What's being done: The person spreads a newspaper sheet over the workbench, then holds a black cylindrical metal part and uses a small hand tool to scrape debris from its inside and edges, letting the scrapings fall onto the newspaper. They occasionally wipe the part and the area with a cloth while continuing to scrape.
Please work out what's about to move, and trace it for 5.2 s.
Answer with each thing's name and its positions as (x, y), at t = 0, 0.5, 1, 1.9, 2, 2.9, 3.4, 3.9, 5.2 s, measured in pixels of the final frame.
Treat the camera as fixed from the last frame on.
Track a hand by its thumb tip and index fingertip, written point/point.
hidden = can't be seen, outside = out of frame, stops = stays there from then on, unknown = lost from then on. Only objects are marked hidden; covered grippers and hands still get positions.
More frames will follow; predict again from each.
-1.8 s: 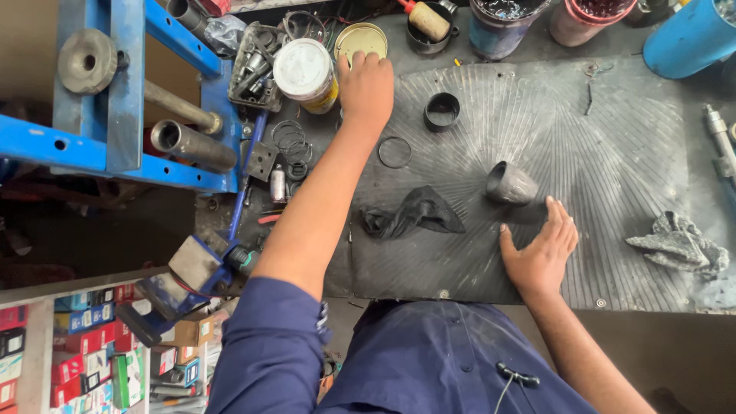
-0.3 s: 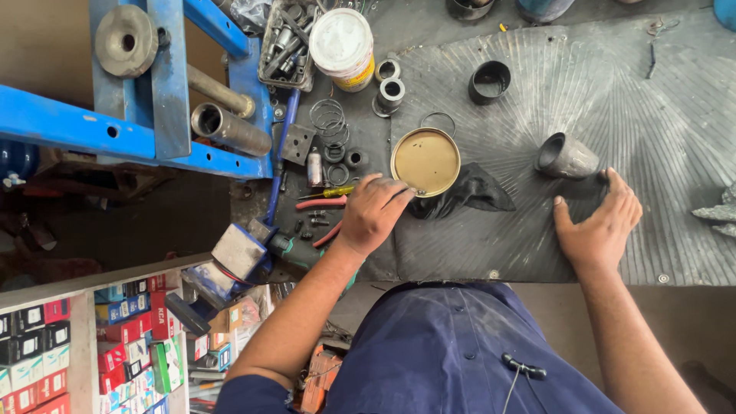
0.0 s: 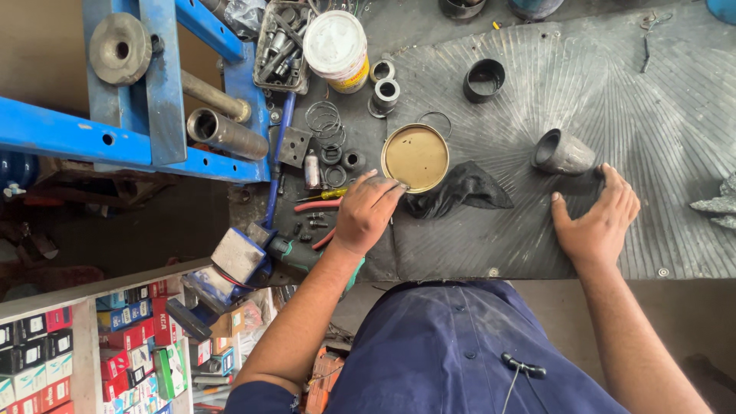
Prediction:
round gold tin lid: (415, 158) (424, 110) (426, 64) stops
left hand: (397, 194)/(402, 186) (412, 148)/(414, 140) (426, 97)/(427, 98) (501, 238)/(505, 194) (523, 244)/(522, 200) (549, 279)/(551, 247) (530, 291)/(541, 261) outside outside
right hand: (558, 199)/(607, 170) (556, 197)/(605, 169) (555, 197)/(604, 165) (541, 205)/(590, 166) (542, 214)/(582, 169) (572, 223)/(573, 189) (583, 253)/(600, 209) (590, 283)/(612, 239) unknown

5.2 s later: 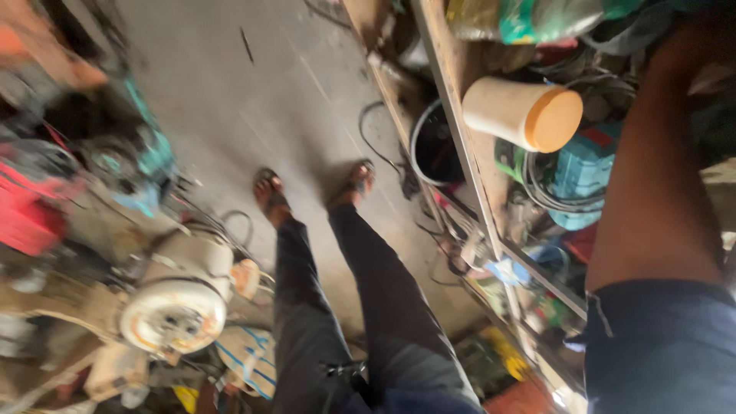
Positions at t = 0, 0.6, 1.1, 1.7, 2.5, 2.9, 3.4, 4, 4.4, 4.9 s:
multi-page newspaper bundle: hidden hidden hidden (433, 319) outside outside outside outside outside outside

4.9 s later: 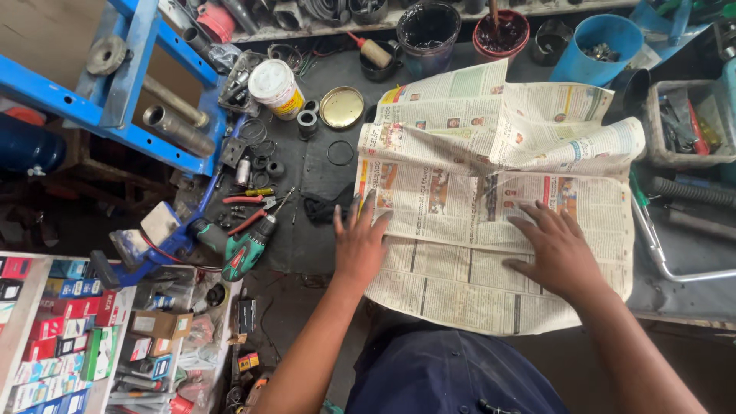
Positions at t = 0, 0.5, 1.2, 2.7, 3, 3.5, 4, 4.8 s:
multi-page newspaper bundle: (489, 201) (499, 199) (486, 194) (497, 203) (498, 203) (494, 223) (527, 282) outside
left hand: (384, 243)/(387, 217) (363, 301)/(361, 293) (452, 268)/(473, 243) (276, 233)/(263, 222) (266, 247)/(217, 253) (331, 233)/(293, 205) (470, 198)/(502, 145) (453, 369)/(479, 370)
right hand: (509, 258)/(516, 223) (549, 309)/(551, 295) (569, 311)/(566, 285) (600, 186)/(619, 143) (601, 262)/(591, 247) (563, 295)/(552, 261) (630, 306)/(645, 294) outside/(552, 398)

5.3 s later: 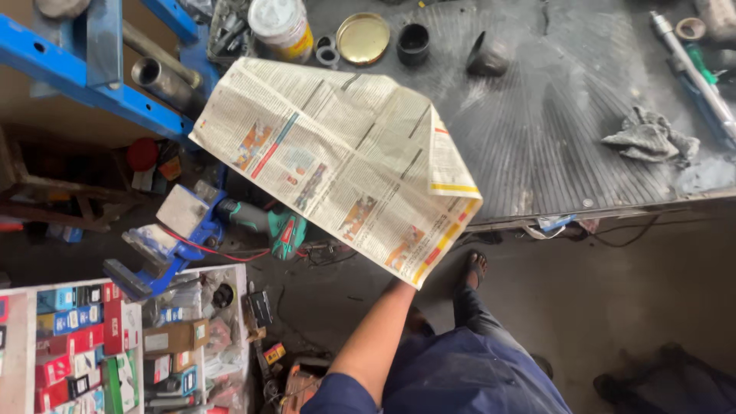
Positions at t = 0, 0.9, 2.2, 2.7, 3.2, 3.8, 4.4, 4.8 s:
single newspaper sheet: (339, 164) (339, 164) (483, 103) (486, 110) (467, 118) (468, 122) (516, 117) (594, 90)
left hand: (437, 221)/(434, 204) (413, 211)/(409, 197) (383, 176)/(345, 157) (377, 189)/(377, 166) (348, 167)/(325, 145) (400, 204)/(390, 183) (451, 253)/(462, 235) (541, 318)/(566, 253)
right hand: (587, 376)/(604, 365) (596, 295)/(589, 275) (590, 138)/(620, 100) (524, 215)/(517, 183) (496, 224)/(490, 211) (509, 234)/(505, 209) (606, 194)/(552, 175) (632, 158)/(550, 132)

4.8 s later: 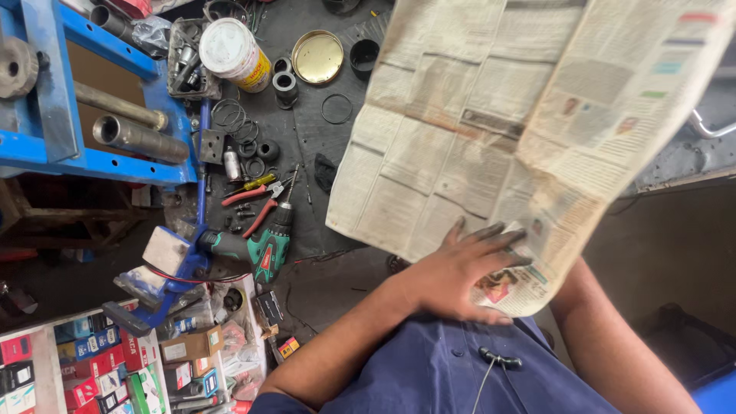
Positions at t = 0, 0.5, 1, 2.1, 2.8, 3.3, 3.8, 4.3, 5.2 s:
single newspaper sheet: (506, 138) (468, 135) (457, 134) (456, 133) (508, 131) (499, 139) (484, 131) (500, 127) (476, 134)
left hand: (502, 326)/(524, 262) (408, 141)/(392, 110) (401, 126)/(390, 115) (414, 97)/(406, 75) (518, 170)/(529, 127) (464, 194)/(442, 161) (450, 123)/(439, 91) (524, 179)/(514, 141) (402, 253)/(382, 250)
right hand: (581, 166)/(503, 143) (700, 159)/(603, 135) (505, 171)/(530, 140) (460, 156)/(456, 144) (462, 209)/(459, 183) (523, 208)/(529, 188) (539, 144)/(547, 134) (551, 158)/(558, 138) (542, 36)/outside

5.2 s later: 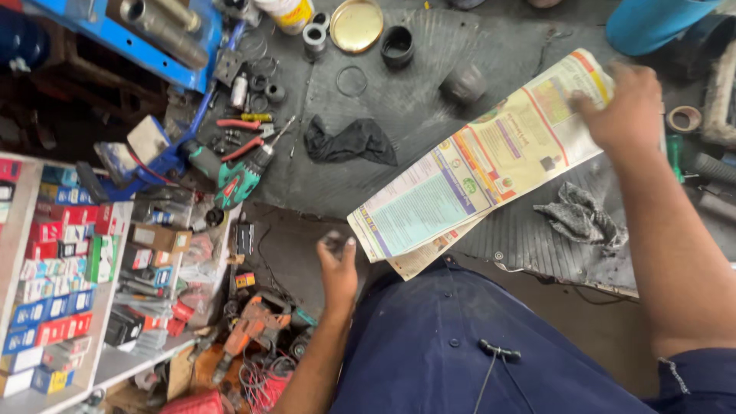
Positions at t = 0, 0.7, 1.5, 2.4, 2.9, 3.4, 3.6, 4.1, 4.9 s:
single newspaper sheet: (483, 164) (436, 168) (439, 178) (441, 187) (445, 187) (502, 188) (502, 189) (507, 189) (490, 194)
torn newspaper piece with blue panel: hidden hidden hidden hidden hidden (343, 240) (340, 266) (308, 220) hidden
left hand: (355, 239)/(341, 229) (323, 203)/(313, 173) (325, 206)/(294, 149) (324, 174)/(317, 158) (319, 162)/(314, 173) (286, 242)/(291, 250) (298, 262)/(299, 258) (280, 187)/(276, 178) (327, 151)/(326, 137)
right hand: (576, 96)/(610, 66) (556, 156)/(581, 136) (404, 175)/(427, 133) (428, 189)/(451, 151) (430, 171)/(426, 147) (427, 169)/(424, 143) (448, 170)/(458, 135) (583, 183)/(604, 178) (559, 199)/(562, 203)

